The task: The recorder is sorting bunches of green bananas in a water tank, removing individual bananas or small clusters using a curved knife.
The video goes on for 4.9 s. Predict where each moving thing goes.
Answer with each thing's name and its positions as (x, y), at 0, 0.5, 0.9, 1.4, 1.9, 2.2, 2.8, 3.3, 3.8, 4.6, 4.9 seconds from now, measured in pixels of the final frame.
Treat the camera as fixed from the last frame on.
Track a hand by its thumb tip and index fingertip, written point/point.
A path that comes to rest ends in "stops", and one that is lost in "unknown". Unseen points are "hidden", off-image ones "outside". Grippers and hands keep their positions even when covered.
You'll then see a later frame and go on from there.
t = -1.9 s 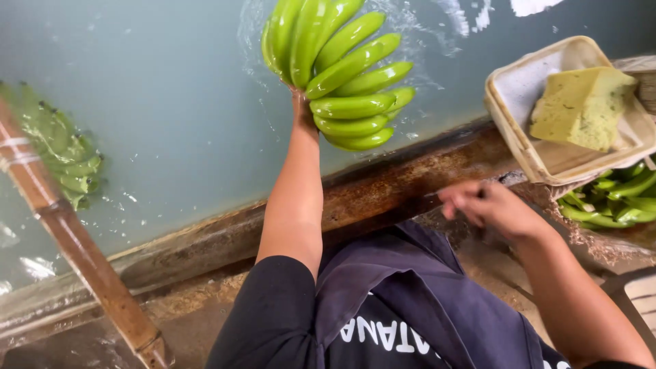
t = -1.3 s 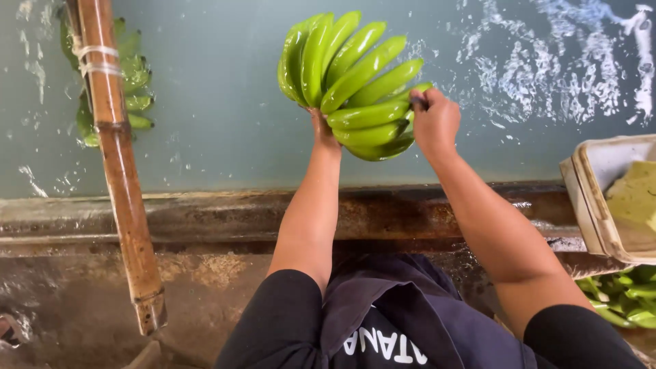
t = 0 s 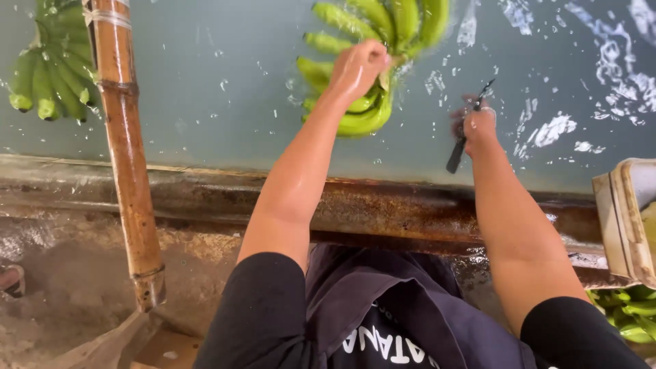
curved black knife: (469, 123) (457, 121) (496, 110) (424, 108) (415, 104) (413, 105) (443, 140) (571, 327) outside (552, 226) (531, 139)
bunch of green bananas: (371, 56) (383, 66) (376, 68) (392, 67) (392, 63) (396, 67) (389, 59) (374, 85) (340, 79) (216, 82) (61, 91)
single green banana: hidden hidden hidden (344, 62) (357, 68) (357, 71) (408, 114) (539, 295) (617, 366) hidden hidden
left hand: (383, 57)/(374, 48) (329, 93)/(320, 81) (346, 75)/(306, 65) (350, 78)/(333, 61) (364, 75)/(343, 62) (361, 79)/(344, 65) (426, 134)/(422, 108) (372, 96)/(359, 106) (333, 93)/(329, 91) (235, 106)/(206, 114) (318, 175)/(295, 147)
right hand: (467, 116)/(466, 96) (451, 99)/(456, 94) (490, 98)/(510, 77) (394, 102)/(384, 86) (380, 97)/(373, 85) (378, 98)/(379, 101) (447, 123)/(425, 116) (565, 309)/(551, 294) outside (512, 324)/(501, 320) (512, 138)/(516, 127)

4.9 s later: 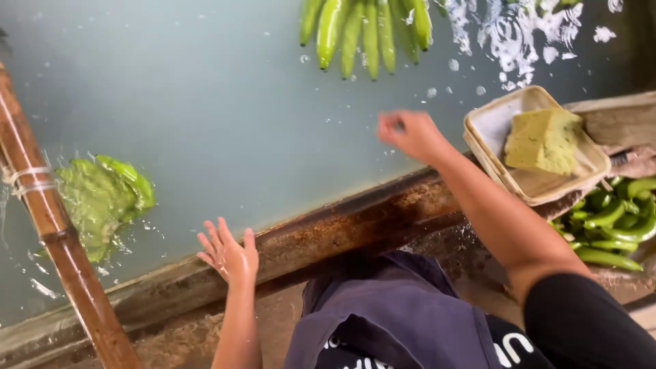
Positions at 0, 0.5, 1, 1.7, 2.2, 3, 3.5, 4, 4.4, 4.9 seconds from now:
curved black knife: (400, 125) (395, 118) (390, 112) (419, 164) (416, 162) (312, 88) (253, 84) (367, 121) (330, 131) (356, 108)
bunch of green bananas: (367, 31) (379, 27) (327, 62) (321, 112) (312, 121) (267, 130) (262, 131) (261, 131) (258, 125) (243, 127)
left hand: (248, 232)/(216, 219) (254, 233)/(243, 223) (248, 233)/(239, 225) (350, 143)/(336, 114) (268, 108)/(286, 122) (234, 146)/(240, 143) (228, 148)/(247, 143) (241, 144)/(256, 131) stops
right hand: (382, 133)/(384, 120) (332, 72)/(356, 39) (372, 113)/(351, 96) (402, 158)/(397, 150) (400, 156)/(394, 148) (317, 93)/(301, 84) (247, 91)/(233, 83) (351, 102)/(349, 113) (312, 116)/(315, 127) (343, 83)/(341, 90)

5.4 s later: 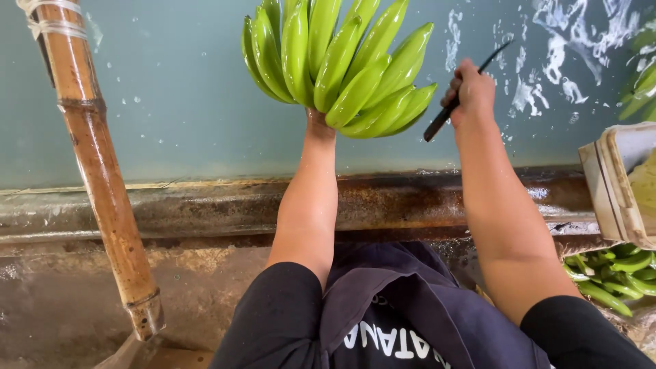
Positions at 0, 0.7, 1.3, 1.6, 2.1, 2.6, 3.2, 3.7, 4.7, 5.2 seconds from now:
curved black knife: (461, 94) (439, 106) (469, 83) (460, 71) (456, 53) (451, 73) (447, 93) (449, 88) (454, 80) (466, 101)
bunch of green bananas: (336, 64) (349, 65) (353, 62) (361, 66) (360, 64) (351, 62) (349, 56) (343, 38) (364, 61) (371, 16)
left hand: (319, 78)/(333, 65) (318, 84)/(336, 71) (326, 83)/(344, 71) (327, 82)/(346, 70) (323, 79)/(343, 66) (321, 84)/(339, 71) (342, 72)/(342, 66) (371, 69)/(358, 69) (345, 77)/(335, 83) (359, 75)/(344, 62)
right hand: (458, 58)/(458, 73) (443, 74)/(431, 77) (473, 59)/(453, 67) (436, 62)/(441, 38) (436, 45)/(451, 25) (474, 63)/(468, 77) (447, 66)/(441, 57) (399, 93)/(390, 70) (422, 54)/(431, 43) (440, 119)/(453, 107)

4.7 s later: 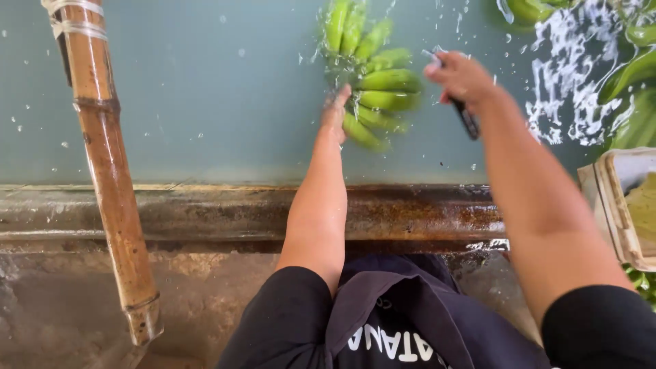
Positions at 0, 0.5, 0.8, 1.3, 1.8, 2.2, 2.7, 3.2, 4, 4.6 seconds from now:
curved black knife: (456, 97) (467, 119) (543, 196) outside outside (558, 276) (500, 123) (467, 41) (443, 145) (484, 181)
bunch of green bananas: (371, 77) (383, 38) (373, 67) (385, 86) (342, 75) (275, 81) outside stops
single green banana: hidden (436, 106) (513, 170) (547, 317) (611, 347) hidden hidden hidden hidden hidden
bunch of green bananas: (564, 12) (564, 12) (564, 12) (564, 12) (564, 12) (564, 12) (564, 12) (501, 20) (421, 65) (382, 76)
left hand: (350, 90)/(339, 95) (364, 89)/(350, 75) (357, 101)/(361, 82) (351, 96)/(342, 101) (300, 98)/(288, 96) (231, 111)/(228, 112) (270, 168)/(247, 148) (278, 174)/(272, 170) (288, 179)/(284, 176) (399, 116)/(384, 85)
right hand: (426, 72)/(434, 61) (442, 135)/(454, 124) (513, 201)/(526, 189) (550, 335)/(547, 332) (611, 349)/(610, 357) (515, 310)/(511, 299) (487, 93)/(485, 79) (459, 42)/(468, 40) (433, 144)/(424, 122) (473, 178)/(465, 167)

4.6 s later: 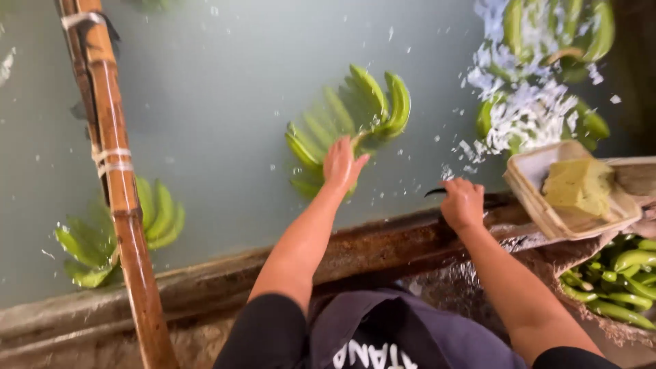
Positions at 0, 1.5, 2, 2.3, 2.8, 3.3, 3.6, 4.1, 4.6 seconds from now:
curved black knife: (461, 195) (465, 187) (461, 183) (462, 184) (462, 186) (465, 182) (467, 184) (468, 184) (479, 184)
bunch of green bananas: (346, 128) (329, 142) (325, 140) (323, 132) (314, 125) (311, 132) (316, 130) (315, 130) (313, 139)
left hand: (366, 157)/(347, 136) (297, 136)/(307, 135) (305, 141)/(316, 136) (301, 143)/(311, 136) (289, 126)/(304, 125) (327, 113)/(311, 110) (373, 182)/(362, 170) (313, 148)/(327, 157) (304, 158)/(308, 160)
right hand: (450, 195)/(441, 186) (461, 189)/(452, 186) (458, 185)/(449, 184) (459, 185)/(451, 184) (457, 186)/(449, 185) (460, 184)/(450, 181) (458, 183)/(451, 182) (461, 183)/(451, 181) (466, 184)/(455, 180)

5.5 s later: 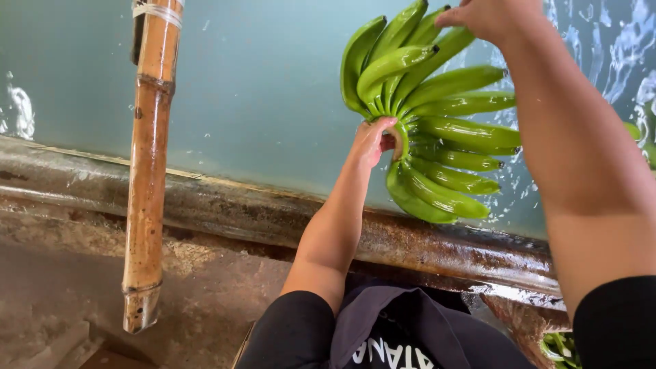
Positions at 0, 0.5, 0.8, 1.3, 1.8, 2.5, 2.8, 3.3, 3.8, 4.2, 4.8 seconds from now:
curved black knife: hidden hidden hidden (524, 125) (513, 85) (567, 170) (552, 175) (521, 167) (546, 223) (547, 241) (547, 243)
bunch of green bananas: (430, 113) (428, 110) (418, 112) (418, 104) (418, 97) (404, 91) (389, 109) (567, 139) stops
bunch of green bananas: (638, 144) (638, 144) (638, 144) (638, 144) (638, 144) (638, 144) (601, 198) (613, 189) (574, 141) (535, 120) (483, 119)
left hand: (392, 119)/(392, 117) (399, 120)/(399, 120) (403, 118)/(403, 121) (385, 108)/(386, 110) (382, 105)/(382, 108) (350, 104)/(356, 108) (301, 120)/(307, 122) (294, 147)/(284, 139) (447, 133)/(456, 120) (474, 164)/(484, 129) (434, 104)/(419, 109)

